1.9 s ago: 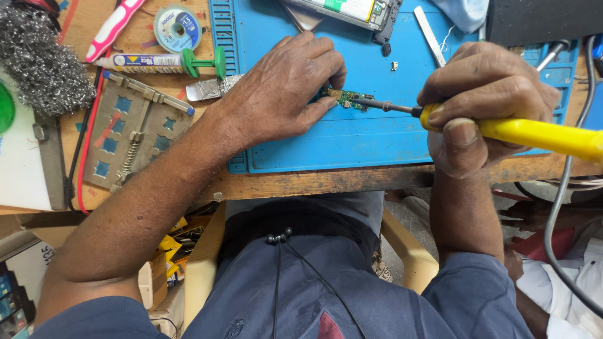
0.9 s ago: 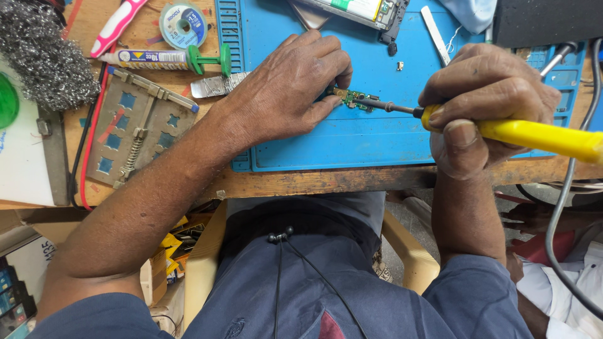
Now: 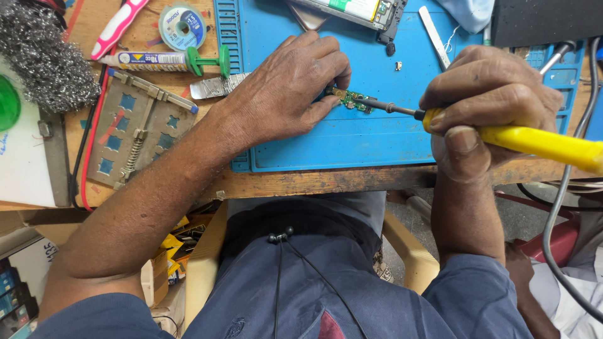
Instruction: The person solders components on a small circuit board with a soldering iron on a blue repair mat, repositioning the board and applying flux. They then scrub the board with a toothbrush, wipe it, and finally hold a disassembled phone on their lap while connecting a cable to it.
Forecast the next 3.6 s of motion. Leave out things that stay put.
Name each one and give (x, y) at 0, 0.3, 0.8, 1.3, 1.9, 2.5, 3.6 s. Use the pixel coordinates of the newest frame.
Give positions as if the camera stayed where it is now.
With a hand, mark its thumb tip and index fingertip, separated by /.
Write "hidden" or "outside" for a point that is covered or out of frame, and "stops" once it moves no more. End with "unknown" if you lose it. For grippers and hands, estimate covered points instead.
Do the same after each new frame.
yellow soldering iron: (492, 134) (490, 132) (483, 134) (529, 112) (574, 147) outside (538, 221)
left hand: (335, 102)/(335, 87) (336, 101)/(337, 86) (335, 101)/(335, 86) (333, 101)/(336, 87) (356, 129)/(332, 79) (262, 152)/(266, 125) (338, 288)/(331, 268)
right hand: (457, 135)/(445, 111) (456, 136)/(445, 112) (447, 140)/(437, 116) (535, 120)/(506, 100) (587, 161)/outside outside (558, 228)/(553, 223)

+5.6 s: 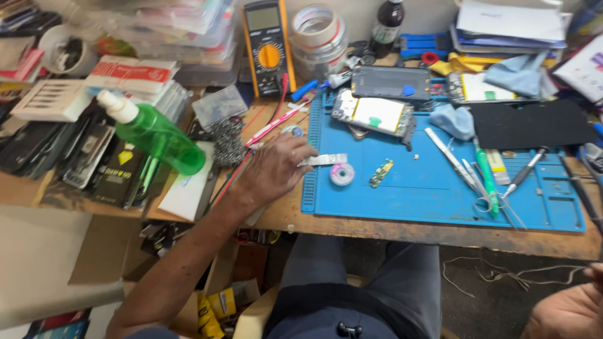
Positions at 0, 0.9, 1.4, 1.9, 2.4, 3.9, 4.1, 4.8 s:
yellow soldering iron: (594, 217) (432, 198) (508, 230) (511, 245) (489, 218) (460, 196) (460, 196) (442, 187)
small white spool with pink label: (342, 173) (373, 215) (347, 203) (367, 186) (375, 182) stops
left hand: (309, 165)/(312, 153) (378, 221)/(382, 211) (357, 210)/(356, 198) (365, 188)/(371, 178) (365, 185)/(376, 172) (364, 191)/(375, 175) stops
right hand: outside (395, 223)/(422, 196) (479, 248)/(508, 235) (502, 248)/(519, 240) (482, 216)/(492, 205) (445, 189)/(452, 180) (443, 188)/(450, 179) (419, 184)/(430, 170)

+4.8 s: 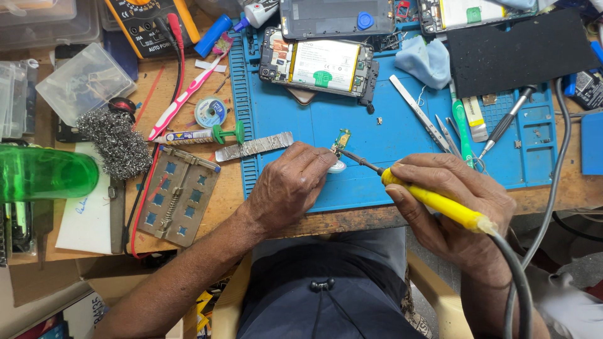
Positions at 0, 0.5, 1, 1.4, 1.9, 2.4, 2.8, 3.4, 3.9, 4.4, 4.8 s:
yellow soldering iron: (415, 189) (406, 189) (455, 200) (447, 198) (491, 213) (490, 195) (485, 201) (474, 188) (471, 188) (503, 173) outside
small white spool with pink label: (334, 166) (333, 166) (309, 150) (304, 157) stops
left hand: (322, 176)/(332, 158) (321, 176)/(331, 159) (310, 158)/(316, 144) (321, 177)/(313, 139) (326, 167)/(324, 150) (328, 169)/(326, 151) (327, 167)/(324, 151) (321, 172)/(319, 150) (328, 173)/(325, 156) (329, 175)/(324, 142) (312, 174)/(313, 135)
right hand: (386, 185)/(400, 166) (381, 187)/(390, 169) (425, 180)/(436, 170) (430, 184)/(438, 173) (496, 218)/(502, 199) (503, 200)/(503, 188) (496, 209)/(499, 191) (485, 199)/(485, 176) (465, 194)/(475, 171) (515, 171)/(506, 156) outside

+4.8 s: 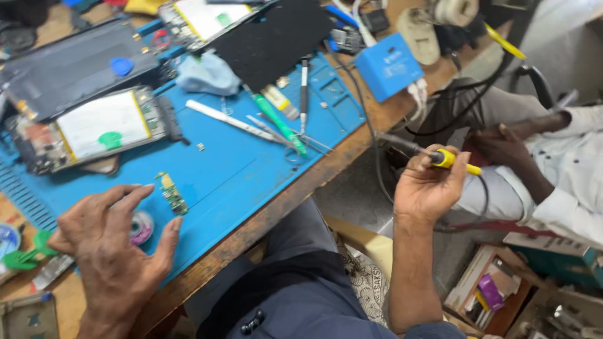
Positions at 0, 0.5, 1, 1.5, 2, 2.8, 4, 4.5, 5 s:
yellow soldering iron: (444, 158) (447, 148) (298, 164) (254, 171) (255, 174) (254, 168) (248, 157) stops
left hand: (177, 225)/(150, 191) (162, 209)/(165, 162) (197, 212)/(166, 167) (194, 210)/(171, 166) stops
right hand: (472, 158)/(455, 151) (462, 149)/(447, 147) (295, 169)/(289, 150) (241, 174)/(242, 159) (237, 177)/(240, 165) (233, 168)/(240, 158) (226, 156)/(233, 150) (236, 157)/(241, 149) (229, 158)/(235, 152)

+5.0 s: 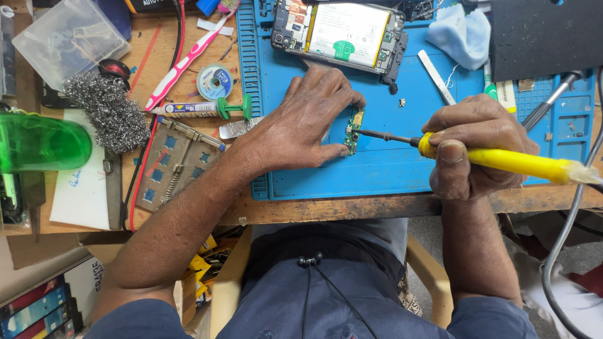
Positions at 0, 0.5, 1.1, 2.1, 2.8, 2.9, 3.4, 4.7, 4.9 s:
yellow soldering iron: (466, 154) (475, 157) (466, 159) (465, 156) (503, 156) (515, 157) (504, 163) (471, 167) (469, 167)
right hand: (448, 141)/(446, 135) (459, 147)/(456, 139) (448, 146)/(449, 138) (449, 142)/(448, 136) (513, 150)/(506, 135) (528, 150)/(520, 136) (514, 158)/(505, 144) (453, 156)/(451, 145) (453, 158)/(450, 147)

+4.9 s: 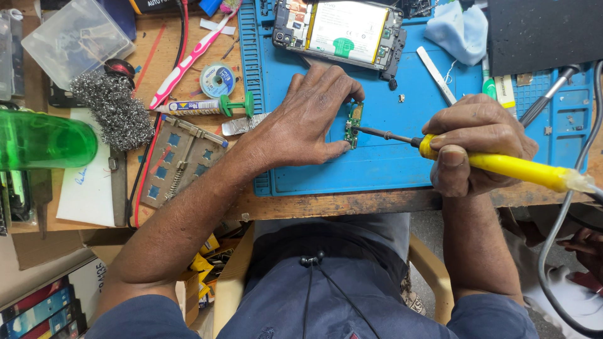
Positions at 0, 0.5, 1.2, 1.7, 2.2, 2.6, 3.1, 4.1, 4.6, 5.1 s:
yellow soldering iron: (465, 156) (467, 157) (462, 148) (497, 147) (563, 145) outside hidden hidden hidden hidden
small green circuit board: (352, 125) (353, 125) (352, 125) (352, 124) (354, 123) (344, 117) (349, 128) (348, 147) stops
green and white toothbrush: (488, 89) (488, 89) (488, 89) (488, 89) (488, 89) (488, 89) (488, 89) (178, 125) outside outside
left hand: (339, 149)/(356, 101) (340, 149)/(357, 101) (340, 148)/(354, 102) (339, 147)/(356, 101) (338, 149)/(357, 101) (326, 137)/(348, 91) (322, 140)/(362, 99) outside outside outside
right hand: (449, 147)/(447, 138) (448, 147)/(447, 137) (444, 133)/(442, 128) (502, 140)/(495, 128) (571, 150)/outside outside outside (444, 80)/(458, 28) (45, 133)/outside outside

